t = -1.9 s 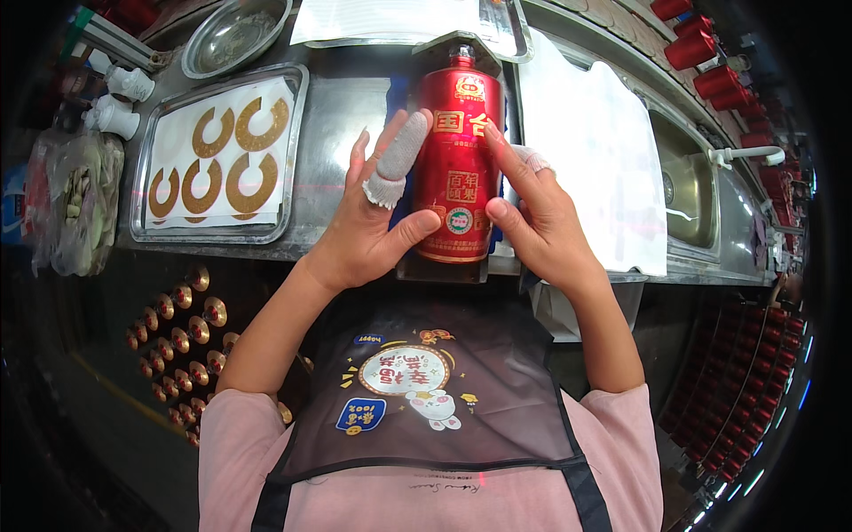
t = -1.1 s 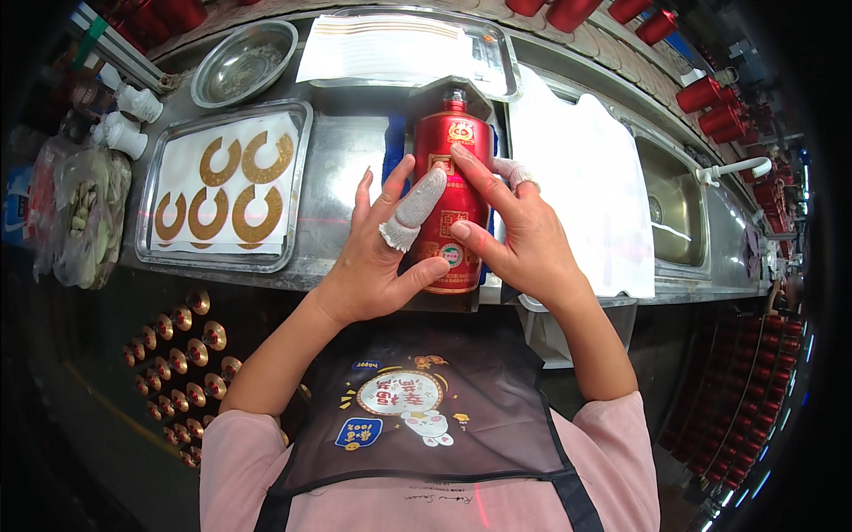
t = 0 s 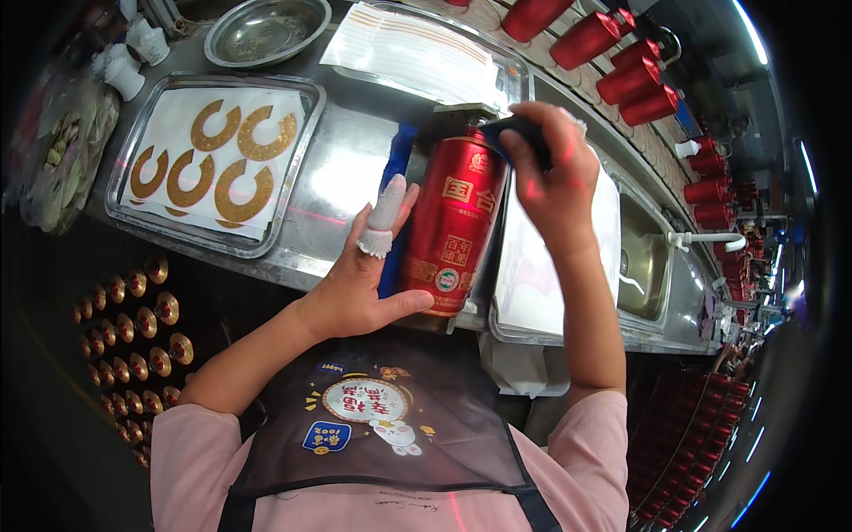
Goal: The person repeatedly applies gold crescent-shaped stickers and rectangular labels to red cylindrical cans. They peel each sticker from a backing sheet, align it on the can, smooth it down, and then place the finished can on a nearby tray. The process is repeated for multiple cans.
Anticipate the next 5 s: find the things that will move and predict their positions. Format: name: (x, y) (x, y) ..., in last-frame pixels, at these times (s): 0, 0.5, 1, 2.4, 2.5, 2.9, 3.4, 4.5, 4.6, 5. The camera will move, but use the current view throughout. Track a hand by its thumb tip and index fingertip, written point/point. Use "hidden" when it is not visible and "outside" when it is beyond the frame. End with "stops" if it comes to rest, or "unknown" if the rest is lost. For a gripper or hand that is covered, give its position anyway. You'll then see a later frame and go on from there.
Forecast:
dark blue squeegee card: (514, 136) (521, 208) (540, 161) (449, 340) (441, 338) (437, 336) (427, 339) (483, 296) (512, 274) (477, 300)
left hand: (431, 303)/(400, 184) (434, 289)/(396, 169) (437, 253)/(404, 160) (434, 312)/(429, 185) (426, 309)/(418, 186) (427, 305)/(418, 184) (434, 305)/(418, 188) (418, 293)/(419, 203) (428, 290)/(425, 205) (439, 295)/(453, 228)
right hand: (509, 127)/(514, 101) (503, 177)/(519, 157) (524, 156)/(542, 140) (445, 339)/(483, 272) (436, 339)/(477, 269) (428, 342)/(467, 271) (420, 345)/(460, 275) (481, 281)/(495, 261) (499, 267)/(514, 248) (464, 287)/(476, 271)

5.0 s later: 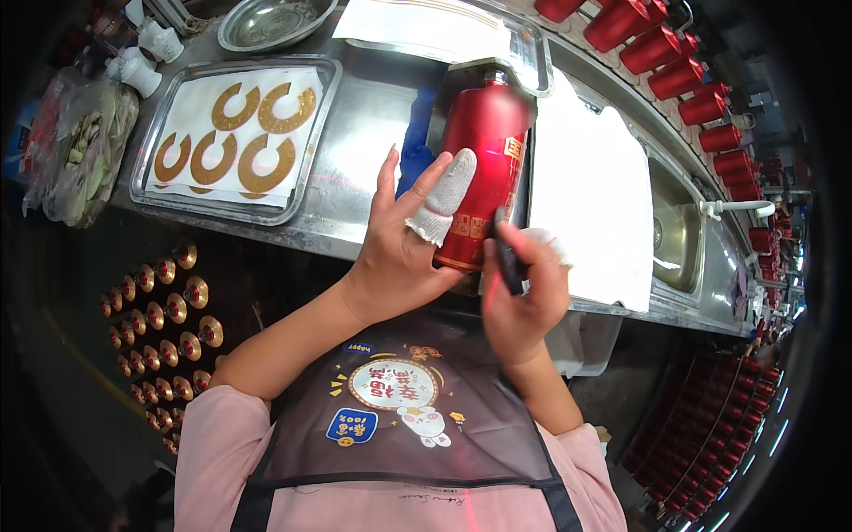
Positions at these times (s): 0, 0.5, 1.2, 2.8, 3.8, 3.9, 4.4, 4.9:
red bottle with gold Chinese lettering: (481, 173) (478, 170) (479, 155) (473, 170) (473, 204) (406, 265) outside (316, 496)
dark blue squeegee card: (507, 255) (521, 254) hidden (533, 249) hidden hidden hidden hidden
left hand: (468, 256)/(477, 180) (471, 284)/(475, 212) (426, 265)/(385, 184) (476, 228)/(466, 141) (460, 74)/(443, 77) (328, 138)/(330, 131) outside (313, 498)/(314, 504)
right hand: (494, 244)/(504, 224) (504, 249)/(523, 231) (442, 233)/(419, 206) (518, 243)/(532, 237) (462, 317)/(501, 202) (448, 349)/(448, 246) (302, 254)/(226, 204) (302, 213)/(237, 185)

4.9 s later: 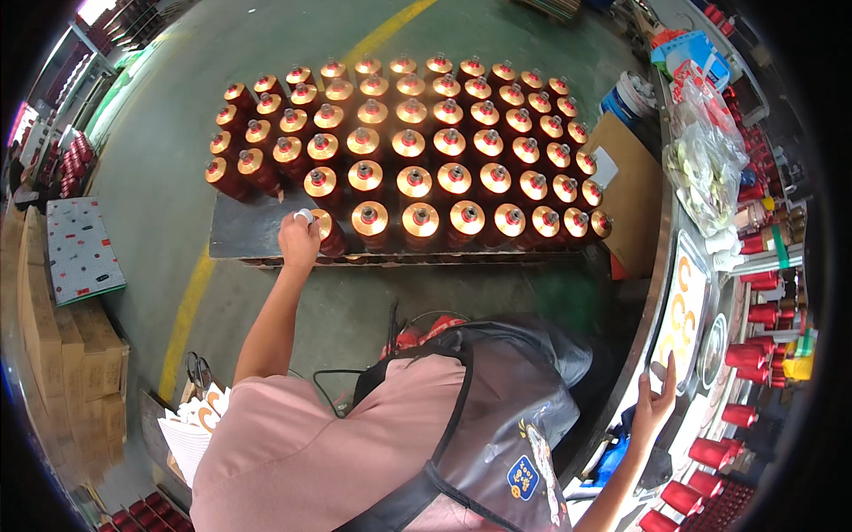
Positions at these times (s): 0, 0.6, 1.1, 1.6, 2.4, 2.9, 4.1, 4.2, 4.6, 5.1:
plain red bottle: hidden hidden (748, 428) (727, 420) (716, 360) (692, 374) (660, 384) stops
dark blue squeegee card: hidden hidden (619, 495) (604, 509) (637, 452) (662, 405) hidden hidden hidden hidden
gold crescent sticker: (683, 325) (683, 325) (683, 325) (683, 325) (683, 325) (683, 325) (683, 325) (690, 288) (691, 262) (711, 273)
left hand: (317, 223)/(307, 219) (318, 219)/(305, 218) (673, 283)/(680, 270) (726, 428)/(752, 395) (737, 329)/(728, 341) (687, 388)/(711, 367) (674, 267)/(683, 249) (672, 272)/(681, 252) (668, 246)/(671, 230) (686, 249)/(692, 241)
right hand: (646, 380)/(673, 351) (620, 411)/(649, 387) (622, 476)/(649, 468) (612, 494)/(621, 494) (642, 435)/(655, 434) (663, 388)/(683, 393) (637, 439)/(649, 446) (631, 444)/(644, 450) (623, 452)/(636, 457) (638, 405)/(647, 397)

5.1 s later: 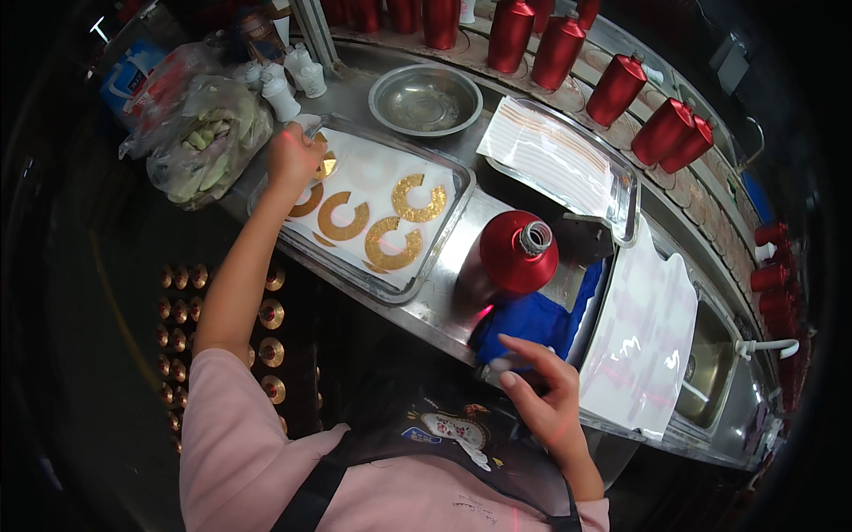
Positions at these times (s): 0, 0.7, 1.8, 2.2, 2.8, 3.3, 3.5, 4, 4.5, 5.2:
dark blue squeegee card: hidden (488, 387) hidden hidden hidden hidden hidden hidden (555, 319) (554, 328)
gold crescent sticker: (322, 158) (444, 278) (526, 262) (522, 261) (523, 260) (529, 263) (536, 260) (534, 245) (519, 247) (511, 253)
left hand: (318, 145)/(310, 129) (420, 276)/(401, 217) (504, 265)/(492, 205) (503, 267)/(487, 203) (510, 275)/(489, 202) (511, 318)/(487, 238) (505, 313)/(492, 249) (523, 330)/(493, 259) (527, 316)/(493, 245) (509, 308)/(501, 223)
right hand: (505, 376)/(505, 338) (496, 326)/(499, 307) (547, 269)/(579, 207) (541, 271)/(572, 207) (533, 277)/(571, 205) (531, 282)/(575, 206) (531, 280)/(575, 205) (546, 268)/(572, 206) (545, 258)/(562, 200) (542, 271)/(572, 208)

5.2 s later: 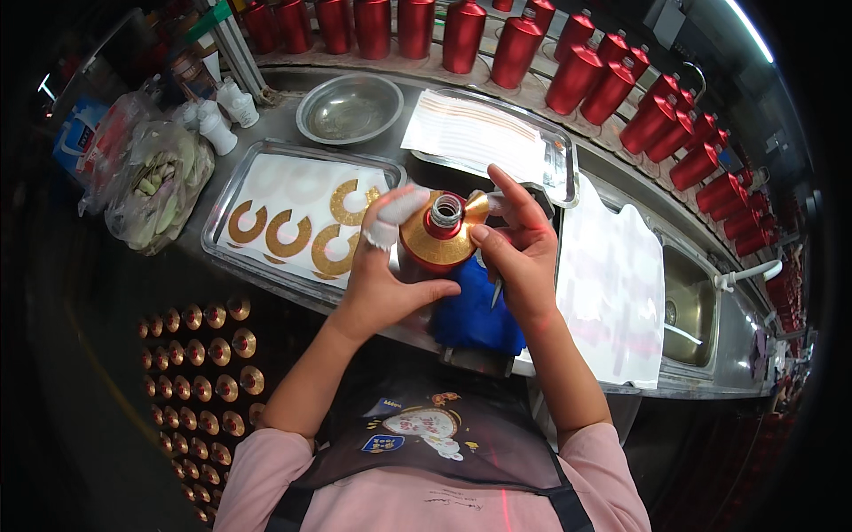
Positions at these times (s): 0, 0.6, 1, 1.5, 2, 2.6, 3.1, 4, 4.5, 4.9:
plain red bottle: (437, 239) (439, 243) (438, 238) (438, 232) (440, 234) (426, 242) (418, 232) (451, 237) (458, 232) (459, 227)
dark blue squeegee card: (497, 289) (484, 291) (493, 292) (488, 288) (495, 237) (505, 259) (502, 225) (435, 292) (447, 249) (445, 245)
gold crescent sticker: (442, 229) (445, 231) (444, 231) (440, 229) (442, 230) (428, 232) (416, 224) (455, 229) (458, 223) (459, 218)
left hand: (449, 280)/(418, 196) (464, 279)/(417, 204) (450, 282)/(434, 194) (434, 237)/(433, 185) (444, 248)/(438, 200) (418, 251)/(416, 199) (406, 253)/(400, 193) (464, 278)/(446, 201) (481, 260)/(439, 198) (481, 252)/(429, 205)
right hand: (468, 233)/(488, 169) (466, 234)/(487, 172) (472, 237)/(492, 175) (469, 227)/(484, 183) (458, 250)/(468, 203) (519, 208)/(506, 197) (496, 222)/(514, 201) (458, 303)/(441, 289) (468, 283)/(446, 267) (462, 277)/(447, 264)

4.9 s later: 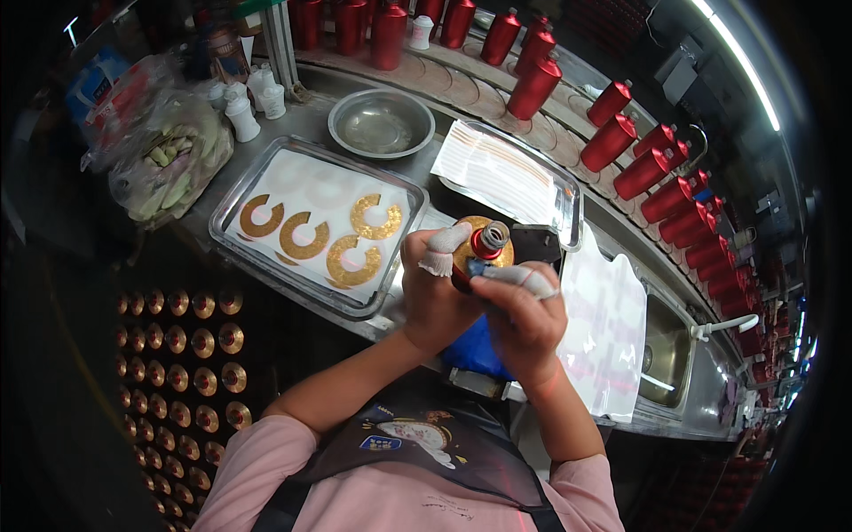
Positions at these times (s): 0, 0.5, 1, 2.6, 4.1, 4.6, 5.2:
plain red bottle: (478, 255) (494, 253) (477, 247) (459, 257) stops
dark blue squeegee card: (477, 270) (505, 281) (501, 283) (522, 258) (526, 223) (499, 200) (498, 291)
gold crescent sticker: (485, 247) (501, 241) (485, 240) (464, 246) (477, 246) (470, 248) (472, 241)
left hand: (497, 281)/(462, 231) (493, 279)/(491, 215) (491, 282)/(473, 205) (479, 288)/(451, 225) (473, 298)/(473, 214) (466, 299)/(454, 231) (471, 289)/(447, 228)
right hand: (485, 301)/(480, 287) (498, 276)/(500, 269) (485, 279)/(486, 265) (500, 259)/(511, 242) (516, 205)/(515, 196) (488, 196)/(489, 184) (485, 293)/(487, 277)

